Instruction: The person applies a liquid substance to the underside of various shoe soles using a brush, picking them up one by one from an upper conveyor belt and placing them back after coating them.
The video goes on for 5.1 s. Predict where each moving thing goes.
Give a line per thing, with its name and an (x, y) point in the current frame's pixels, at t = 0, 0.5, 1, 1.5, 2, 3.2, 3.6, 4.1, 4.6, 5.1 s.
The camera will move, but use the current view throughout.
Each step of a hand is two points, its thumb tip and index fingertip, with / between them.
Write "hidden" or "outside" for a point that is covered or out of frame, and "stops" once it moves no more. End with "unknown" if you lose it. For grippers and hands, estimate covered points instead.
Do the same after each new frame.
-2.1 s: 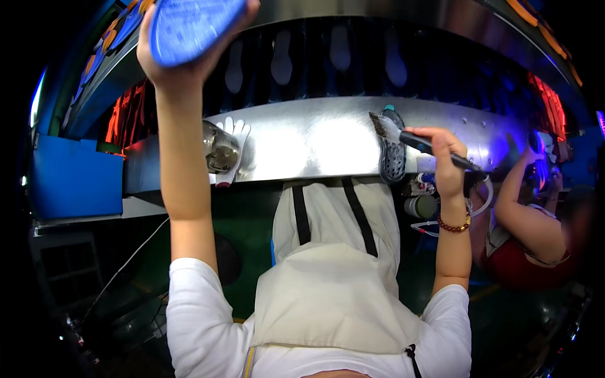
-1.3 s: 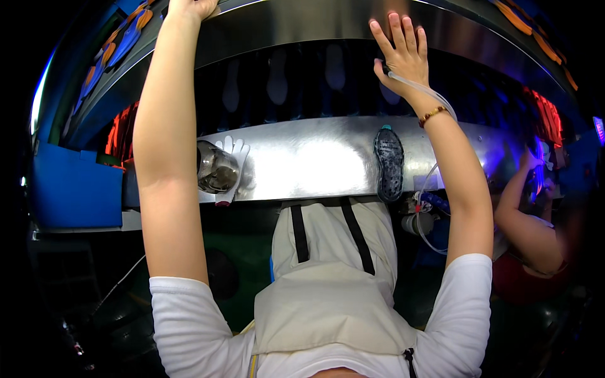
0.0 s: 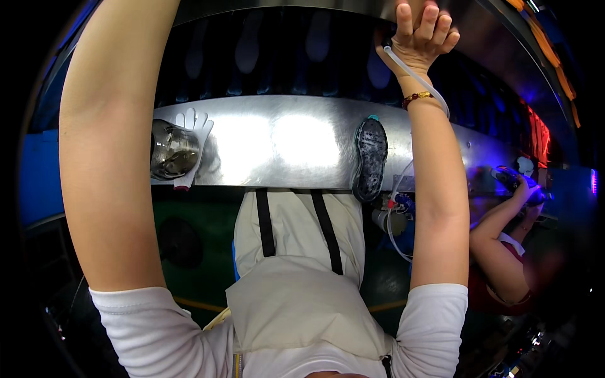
blue and orange shoe sole: hidden hidden hidden hidden (229, 27) (279, 168) (305, 194) (280, 170) (248, 159) (261, 148)
black-handled brush with feed tube: (387, 45) (388, 47) (383, 45) (380, 49) (401, 168) (335, 241) (340, 224) (349, 218) (347, 258) (351, 223)
right hand: (403, 16)/(401, 2) (403, 21)/(405, 3) (388, 26)/(394, 2) (383, 40)/(394, 0) (396, 151)/(388, 146) (317, 241)/(312, 232) (320, 226)/(313, 210) (332, 230)/(326, 215) (333, 268)/(325, 257) (345, 229)/(339, 214)

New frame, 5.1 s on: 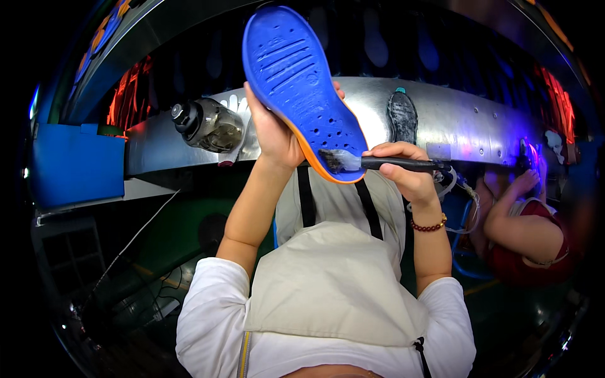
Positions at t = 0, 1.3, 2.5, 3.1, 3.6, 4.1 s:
blue and orange shoe sole: (301, 97) (351, 163) (335, 144) (327, 133) (310, 129) (305, 109)
black-handled brush with feed tube: (386, 163) (400, 187) (389, 143) (381, 158) (377, 206) (381, 174)
left hand: (246, 84)/(318, 67) (316, 135)/(340, 150) (294, 106)/(350, 110) (281, 101)/(338, 94) (256, 96)/(321, 86) (244, 80)/(307, 64)
right hand: (381, 170)/(374, 156) (389, 200)/(377, 188) (370, 145)/(365, 133) (362, 162)/(359, 147) (365, 217)/(355, 202) (377, 182)/(368, 165)

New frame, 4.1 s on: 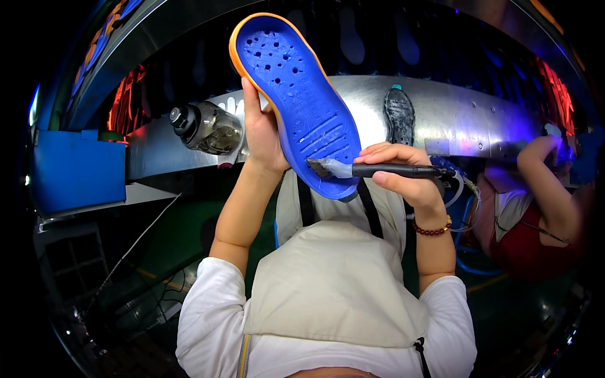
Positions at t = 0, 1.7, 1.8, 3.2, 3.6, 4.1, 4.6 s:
blue and orange shoe sole: (301, 109) (365, 151) (363, 153) outside outside stops
black-handled brush with feed tube: (378, 170) (407, 190) (405, 186) (427, 109) (414, 49) (400, 24) (399, 24)
left hand: (240, 82)/(302, 64) (335, 130)/(355, 140) (337, 130)/(356, 142) outside outside outside outside
right hand: (375, 179)/(365, 162) (387, 209)/(376, 195) (386, 206)/(375, 193) (421, 103)/(414, 90) (403, 39)/outside (393, 8)/outside (397, 2)/outside

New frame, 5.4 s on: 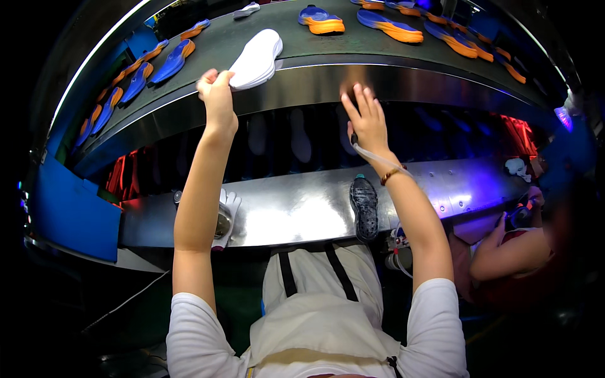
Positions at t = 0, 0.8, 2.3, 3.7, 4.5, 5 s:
white shoe sole: (255, 60) (314, 238) (294, 224) (297, 187) (306, 183) (315, 193)
black-handled brush with feed tube: (354, 139) (373, 218) (348, 247) (343, 236) (338, 250) (346, 230)
left hand: (225, 70)/(222, 69) (286, 215)/(329, 220) (249, 198)/(301, 187) (268, 190)/(299, 174) (273, 191)/(296, 172) (285, 185)/(313, 181)
right hand: (355, 122)/(346, 101) (373, 220)/(366, 205) (330, 255)/(324, 244) (338, 250)/(329, 236) (331, 256)/(322, 245) (348, 237)/(336, 224)

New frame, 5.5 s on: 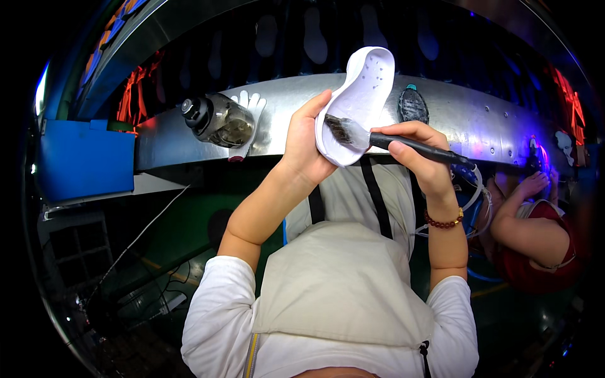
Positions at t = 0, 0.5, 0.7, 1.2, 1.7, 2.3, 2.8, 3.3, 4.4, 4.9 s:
white shoe sole: (357, 106) (367, 116) (370, 126) (363, 159) (348, 148) (342, 124) (323, 115) (319, 110) (367, 84) (390, 129)
black-handled brush with feed tube: (399, 144) (395, 165) (409, 199) (406, 195) (425, 168) (400, 135) (377, 182) (398, 179) (387, 168) (408, 172)
left hand: (324, 92)/(359, 92) (334, 95)/(364, 95) (341, 105)/(368, 107) (351, 132)/(368, 139) (318, 121)/(339, 132) (307, 104)/(360, 110) (283, 105)/(339, 99) (272, 100)/(344, 89) (297, 97)/(358, 91) (339, 112)/(370, 124)
right hand: (391, 146)/(382, 130) (386, 177)/(377, 160) (393, 208)/(381, 193) (397, 200)/(384, 190) (410, 177)/(400, 159) (386, 133)/(379, 125) (361, 177)/(357, 164) (380, 181)/(370, 165) (385, 181)/(373, 160) (396, 183)/(385, 163)

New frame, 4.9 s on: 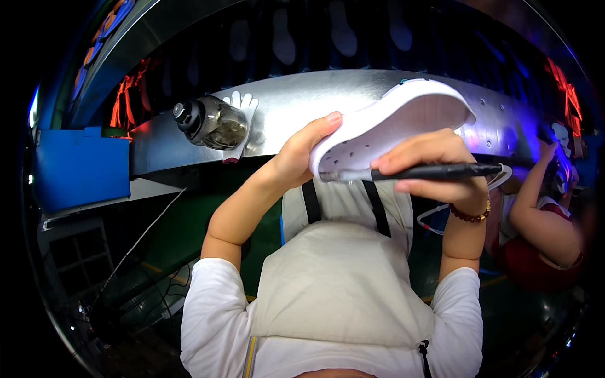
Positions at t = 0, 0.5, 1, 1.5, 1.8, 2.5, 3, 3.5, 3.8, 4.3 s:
white shoe sole: (388, 128) (366, 151) (349, 148) (355, 147) (347, 146) (349, 126) outside outside stops
black-handled brush with feed tube: (408, 172) (405, 186) (435, 173) (410, 174) (427, 162) (378, 160) (442, 115) (416, 61) (392, 22) (391, 21)
left hand: (334, 112)/(367, 123) (341, 123)/(359, 142) (306, 123)/(332, 142) (320, 120)/(339, 140) (310, 122)/(332, 140) (306, 116)/(339, 126) (122, 11)/outside outside outside outside
right hand: (395, 184)/(384, 164) (398, 196)/(384, 184) (413, 184)/(403, 167) (393, 188)/(380, 173) (406, 176)/(393, 159) (374, 149)/(374, 133) (452, 106)/(434, 97) (405, 48)/(420, 9) (387, 15)/outside (394, 1)/outside

